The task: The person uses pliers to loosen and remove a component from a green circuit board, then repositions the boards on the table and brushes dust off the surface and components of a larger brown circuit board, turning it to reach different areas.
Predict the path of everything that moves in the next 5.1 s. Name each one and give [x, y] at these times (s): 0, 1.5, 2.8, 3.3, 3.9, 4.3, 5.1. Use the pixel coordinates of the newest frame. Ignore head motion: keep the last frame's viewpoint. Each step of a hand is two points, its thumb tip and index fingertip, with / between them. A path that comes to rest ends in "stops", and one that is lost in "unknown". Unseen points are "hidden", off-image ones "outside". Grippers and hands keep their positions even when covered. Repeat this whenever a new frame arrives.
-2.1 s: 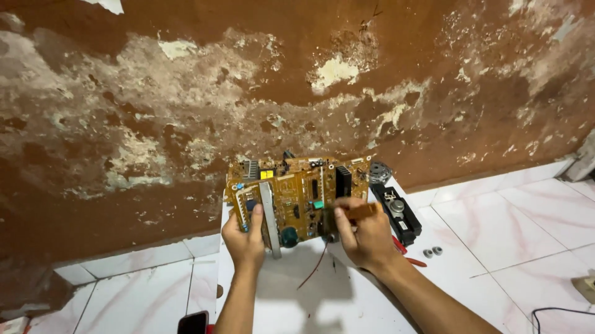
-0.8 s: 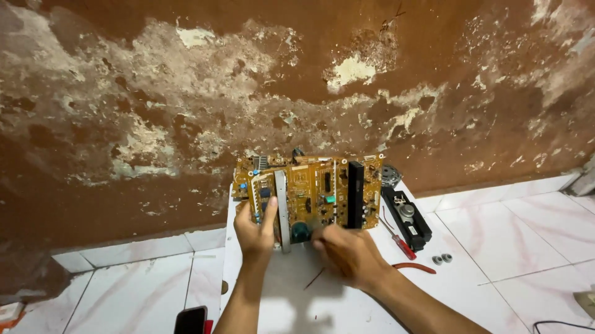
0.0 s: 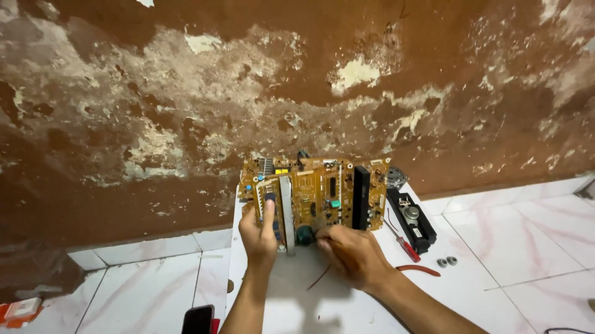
paintbrush with orange handle: [335, 246] [329, 256] [375, 231] [363, 232] [339, 241] [330, 243] [342, 244]
left hand: [269, 203]/[274, 221] [276, 206]/[278, 207] [279, 206]/[283, 218] [279, 209]/[280, 211] [282, 211]/[284, 218] stops
right hand: [323, 241]/[320, 244] [314, 250]/[308, 238] [359, 218]/[360, 227] [347, 226]/[346, 214] [326, 236]/[321, 227] [313, 233]/[309, 224] [327, 233]/[326, 229]

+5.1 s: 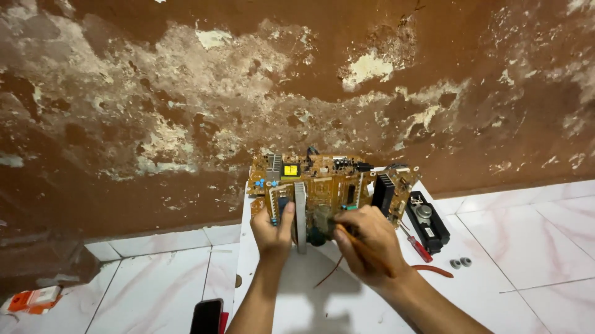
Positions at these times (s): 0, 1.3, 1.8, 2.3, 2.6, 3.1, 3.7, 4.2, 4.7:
paintbrush with orange handle: [351, 239] [357, 238] [351, 238] [372, 238] [368, 232] [356, 251] [352, 248] [357, 236] [347, 238]
left hand: [291, 205]/[294, 211] [291, 200]/[292, 211] [290, 199]/[294, 205] [290, 199]/[293, 205] [295, 197]/[293, 222] [291, 199]/[290, 214] [291, 198]/[281, 223] [290, 198]/[291, 204] [290, 199]/[291, 207]
right hand: [337, 228]/[336, 224] [341, 236]/[345, 247] [339, 238]/[334, 237] [352, 235]/[347, 225] [352, 221]/[344, 215] [340, 250]/[331, 250] [335, 246]/[339, 235] [336, 239]/[337, 227] [328, 242]/[321, 231]

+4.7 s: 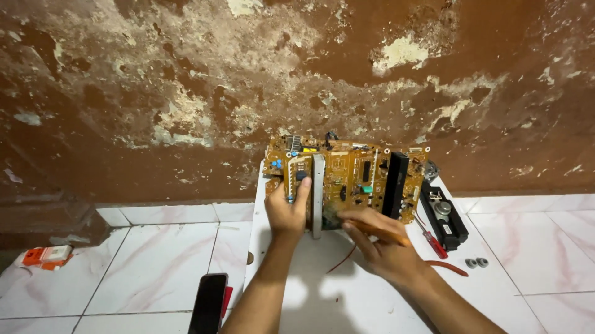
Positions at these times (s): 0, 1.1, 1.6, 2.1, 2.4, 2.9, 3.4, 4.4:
paintbrush with orange handle: [364, 226] [373, 232] [370, 225] [370, 230] [357, 249] [361, 243] [360, 232] [333, 238]
left hand: [308, 182]/[306, 190] [308, 181]/[305, 195] [303, 181]/[304, 196] [292, 182]/[298, 203] [293, 181]/[299, 202] [294, 180]/[301, 198] [305, 183]/[306, 196] [289, 188]/[297, 207]
right hand: [344, 229]/[338, 217] [356, 228]/[352, 245] [351, 224]/[344, 215] [350, 227]/[342, 214] [349, 243]/[335, 222] [342, 238]/[336, 216] [340, 227]/[335, 207] [323, 231]/[313, 228]

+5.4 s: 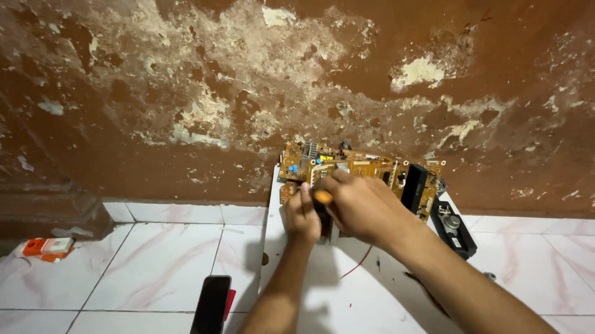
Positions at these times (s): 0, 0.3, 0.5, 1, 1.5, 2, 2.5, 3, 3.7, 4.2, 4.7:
brown circuit board with black and silver heatsinks: [370, 190] [362, 192] [362, 193] [365, 195] [365, 202] [365, 210] [374, 191] [367, 192] [367, 193] [368, 196] [367, 202]
paintbrush with orange handle: [323, 202] [334, 169] [337, 178] [326, 179] [321, 164] [319, 173] [338, 206] [336, 199] [332, 204] [352, 215] [433, 187]
left hand: [306, 186]/[316, 202] [300, 188]/[310, 200] [302, 185]/[313, 193] [299, 185]/[313, 200] [307, 186]/[315, 203] [303, 188]/[315, 201] [298, 190]/[309, 194] [296, 188]/[307, 190] [292, 188]/[306, 190] [290, 189]/[304, 190] [323, 192]/[322, 206]
right hand: [322, 200]/[321, 195] [310, 183]/[299, 175] [321, 190]/[315, 191] [317, 192]/[320, 192] [313, 174]/[308, 172] [308, 183]/[304, 183] [329, 219]/[322, 218] [322, 214]/[317, 209] [311, 216]/[309, 211] [332, 226]/[326, 222] [413, 186]/[412, 176]

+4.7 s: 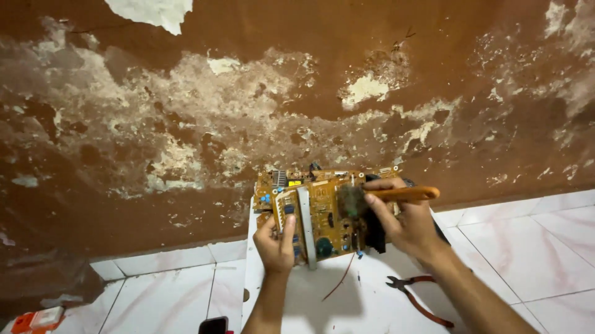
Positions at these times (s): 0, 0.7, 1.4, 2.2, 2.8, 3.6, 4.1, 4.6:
paintbrush with orange handle: [387, 196] [390, 225] [441, 203] [424, 208] [440, 207] [420, 214] [416, 218] [419, 229]
left hand: [291, 217]/[293, 231] [318, 225]/[290, 237] [312, 229]/[286, 217] [305, 227]/[274, 206] [302, 228]/[266, 206] [303, 227]/[274, 209] [302, 223]/[277, 210] [290, 223]/[273, 217]
right hand: [369, 198]/[367, 188] [378, 224]/[372, 220] [439, 196]/[427, 187] [414, 196]/[407, 202] [425, 193]/[422, 198] [409, 197]/[412, 202] [399, 200]/[397, 211] [398, 209]/[400, 232]

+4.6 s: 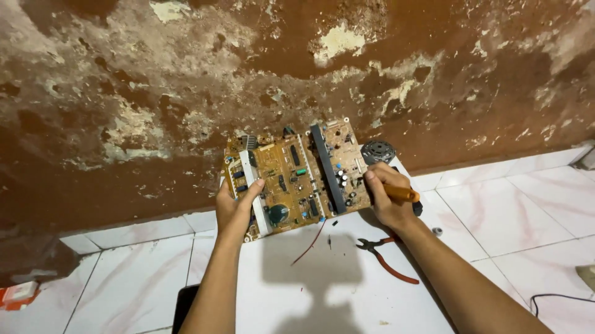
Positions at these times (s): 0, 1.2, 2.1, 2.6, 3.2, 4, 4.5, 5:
paintbrush with orange handle: [389, 190] [394, 195] [386, 218] [382, 229] [385, 225] [387, 222] [385, 222] [381, 225]
left hand: [256, 189]/[240, 184] [259, 194]/[237, 182] [247, 187]/[242, 182] [253, 184]/[251, 178] [248, 188]/[246, 183] [249, 189]/[245, 185] [248, 189]/[244, 182] [237, 194]/[232, 183]
right hand: [367, 170]/[370, 194] [375, 171]/[374, 196] [360, 212]/[359, 190] [352, 225]/[353, 186] [365, 219]/[361, 178] [365, 211]/[358, 179] [367, 210]/[361, 179] [361, 210]/[356, 179]

